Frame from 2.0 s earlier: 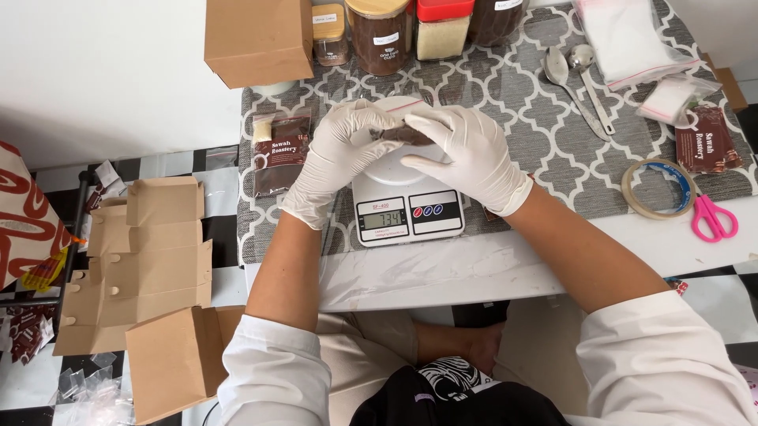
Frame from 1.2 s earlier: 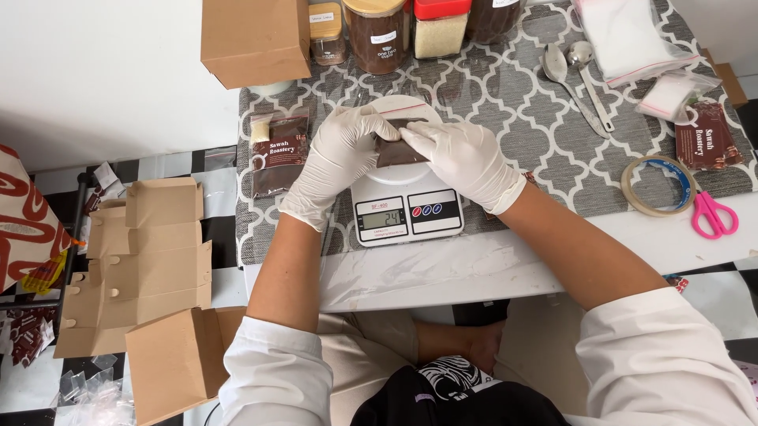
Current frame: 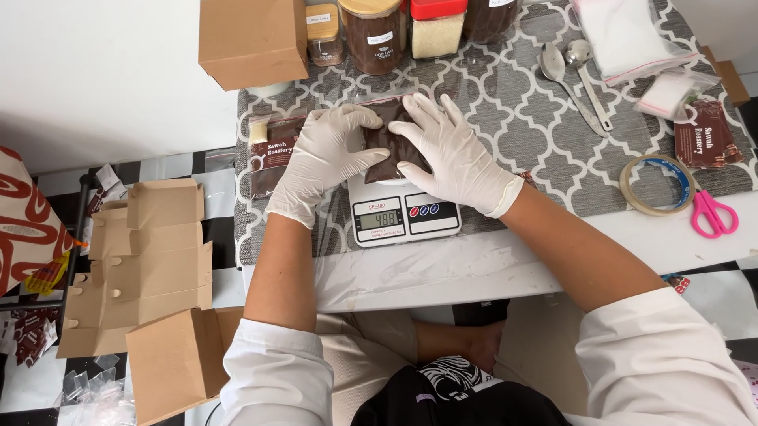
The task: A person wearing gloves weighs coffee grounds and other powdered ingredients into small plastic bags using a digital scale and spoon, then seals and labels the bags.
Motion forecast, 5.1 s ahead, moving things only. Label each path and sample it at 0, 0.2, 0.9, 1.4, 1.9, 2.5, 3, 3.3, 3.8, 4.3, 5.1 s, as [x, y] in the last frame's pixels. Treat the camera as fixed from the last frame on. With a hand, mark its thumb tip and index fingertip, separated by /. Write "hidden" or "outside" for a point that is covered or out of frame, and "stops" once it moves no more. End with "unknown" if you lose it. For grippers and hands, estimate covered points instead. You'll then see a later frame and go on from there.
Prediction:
maroon Sawah Roastery label: [527, 180] [527, 180] [527, 180] [527, 180] [527, 180] [527, 180] [527, 180] [527, 180] [527, 180] [527, 180] [514, 202]
left hand: [385, 156]/[380, 122] [384, 158]/[379, 117] [343, 113]/[355, 101] [328, 100]/[336, 87] [323, 97]/[333, 89] [335, 102]/[343, 96] [394, 142]/[399, 146] [428, 209]/[420, 156] [426, 201]/[422, 153] [425, 188]/[423, 148] [421, 263]/[426, 243]
right hand: [398, 167]/[389, 128] [398, 169]/[384, 123] [381, 197]/[356, 172] [503, 144]/[485, 139] [590, 210]/[570, 212] [585, 207]/[570, 219] [562, 203]/[565, 205] [566, 207]/[567, 210] [561, 211]/[562, 209] [571, 193]/[562, 188] [526, 202]/[514, 180]

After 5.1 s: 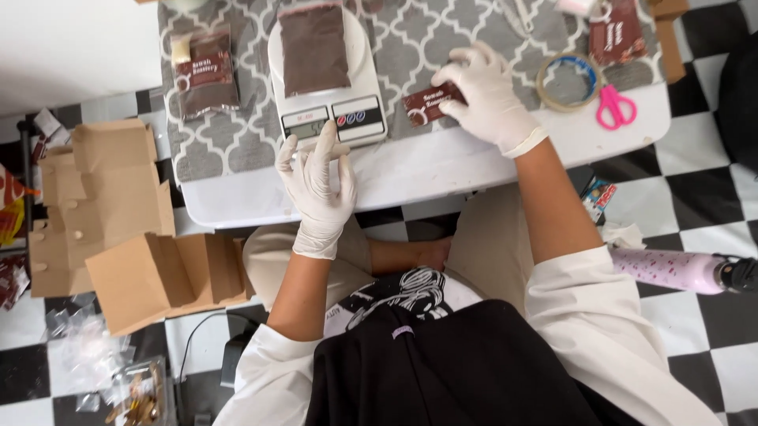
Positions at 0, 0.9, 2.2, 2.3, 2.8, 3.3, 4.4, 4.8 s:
maroon Sawah Roastery label: [435, 103] [465, 180] [471, 225] stops
left hand: [334, 156]/[329, 129] [422, 258]/[455, 246] [479, 224]/[485, 213] [478, 224]/[484, 212] [476, 224]/[484, 213] [477, 221]/[482, 205] stops
right hand: [445, 101]/[434, 80] [485, 166]/[465, 169] [470, 196]/[476, 199] [470, 197]/[477, 199] [468, 196]/[474, 196] [468, 203]/[472, 195] [493, 183]/[497, 191] [492, 179]/[501, 188]

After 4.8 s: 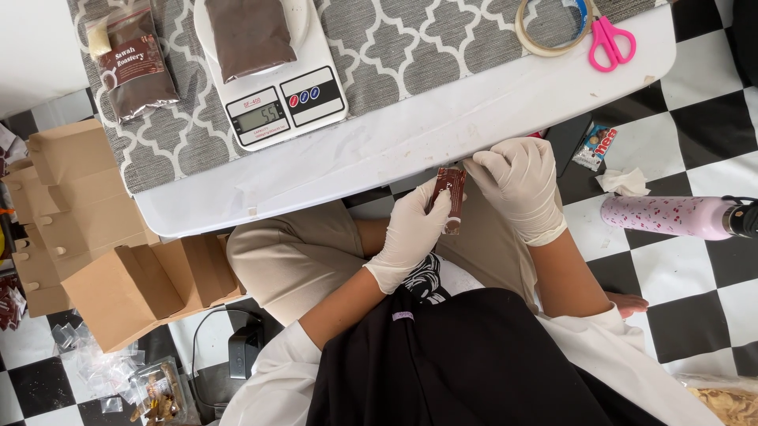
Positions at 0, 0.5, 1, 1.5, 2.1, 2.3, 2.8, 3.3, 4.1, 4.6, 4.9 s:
maroon Sawah Roastery label: [450, 199] [451, 199] [459, 196] [469, 193] [449, 179] [432, 198] [383, 229] [382, 224] [389, 227] stops
left hand: [456, 197]/[460, 178] [455, 195]/[461, 179] [463, 191]/[465, 175] [470, 186]/[474, 168] [448, 180]/[463, 171] [431, 217]/[436, 201] [384, 241]/[378, 212] [378, 223]/[374, 214] [383, 220]/[381, 212] stops
right hand: [471, 151]/[481, 160] [470, 156]/[471, 160] [470, 164]/[474, 164] [475, 193]/[476, 159] [489, 205]/[514, 156] [461, 199]/[468, 186] [378, 219]/[374, 207] [384, 182]/[384, 186] [386, 190]/[384, 194] [384, 193]/[386, 195] [381, 194]/[384, 196]

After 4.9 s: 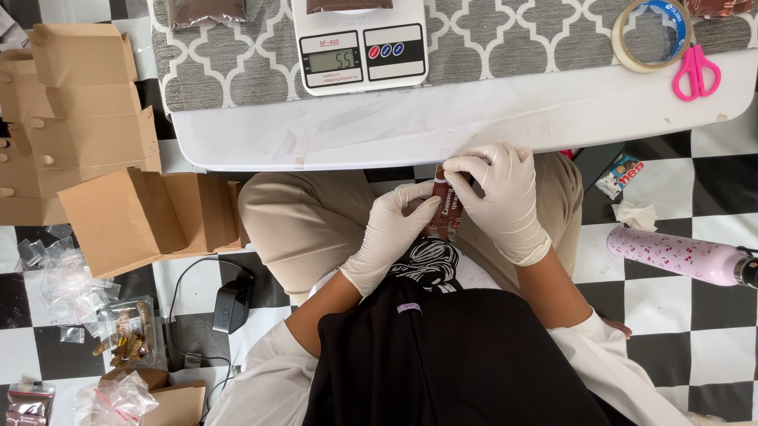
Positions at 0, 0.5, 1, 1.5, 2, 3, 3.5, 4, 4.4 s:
clear zip bag of coffee grounds: [348, 5] [348, 5] [348, 5] [348, 5] [348, 5] outside outside outside outside
maroon Sawah Roastery label: [447, 202] [453, 197] [461, 160] [430, 77] outside outside outside outside outside
left hand: [441, 196]/[440, 184] [448, 195]/[445, 166] [448, 169]/[443, 150] [417, 114]/[402, 80] outside outside outside outside outside
right hand: [445, 167]/[449, 170] [442, 189]/[449, 165] [507, 171]/[509, 155] [463, 93]/[470, 72] outside outside outside outside outside

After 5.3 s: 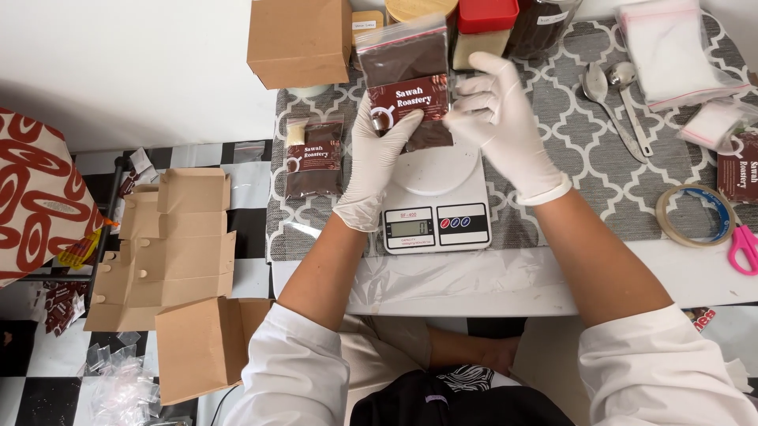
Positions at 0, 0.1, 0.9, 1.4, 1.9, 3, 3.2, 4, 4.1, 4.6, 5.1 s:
clear zip bag of coffee grounds: [409, 85] [402, 82] [405, 82] [412, 89] [411, 87] [430, 100] [425, 94] [461, 86] [463, 88] [470, 84] [461, 96]
maroon Sawah Roastery label: [409, 102] [405, 101] [406, 103] [413, 109] [413, 108] [429, 118] [424, 115] [455, 108] [458, 110] [465, 103] [459, 117]
left hand: [421, 113]/[399, 86] [417, 111]/[395, 83] [417, 113]/[400, 93] [425, 121]/[410, 96] [426, 121]/[407, 98] [436, 131]/[417, 103] [435, 124]/[415, 92] [427, 120]/[420, 107] [427, 120]/[419, 110] [408, 110]/[414, 109] [417, 123]/[418, 115]
right hand: [451, 114]/[474, 61] [430, 131]/[465, 67] [462, 104]/[462, 87] [448, 114]/[445, 98] [474, 103]/[465, 100] [471, 93]/[451, 85] [482, 86]/[435, 92] [462, 105]/[457, 84] [464, 105]/[461, 82] [471, 98]/[470, 81] [465, 109]/[461, 89]

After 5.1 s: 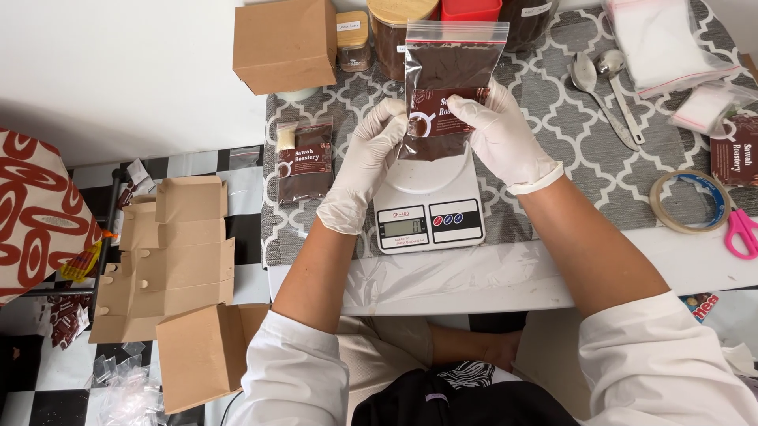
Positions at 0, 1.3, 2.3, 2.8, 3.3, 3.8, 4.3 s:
clear zip bag of coffee grounds: [448, 91] [421, 150] [432, 169] stops
maroon Sawah Roastery label: [447, 112] [422, 150] [433, 165] stops
roll of clear tape with blue core: [689, 201] [689, 201] [697, 214] [583, 361] [553, 379] [541, 361] [546, 367]
left hand: [405, 121]/[406, 112] [401, 155]/[380, 147] [475, 203]/[479, 145] [569, 400]/[571, 340] [525, 402]/[535, 382] [516, 374]/[523, 359] [503, 378]/[523, 354]
right hand: [453, 104]/[448, 84] [437, 114]/[442, 85] [710, 244]/[695, 227] [588, 359]/[580, 360] [566, 353]/[563, 326] [550, 355]/[548, 330] [547, 361]/[552, 343]

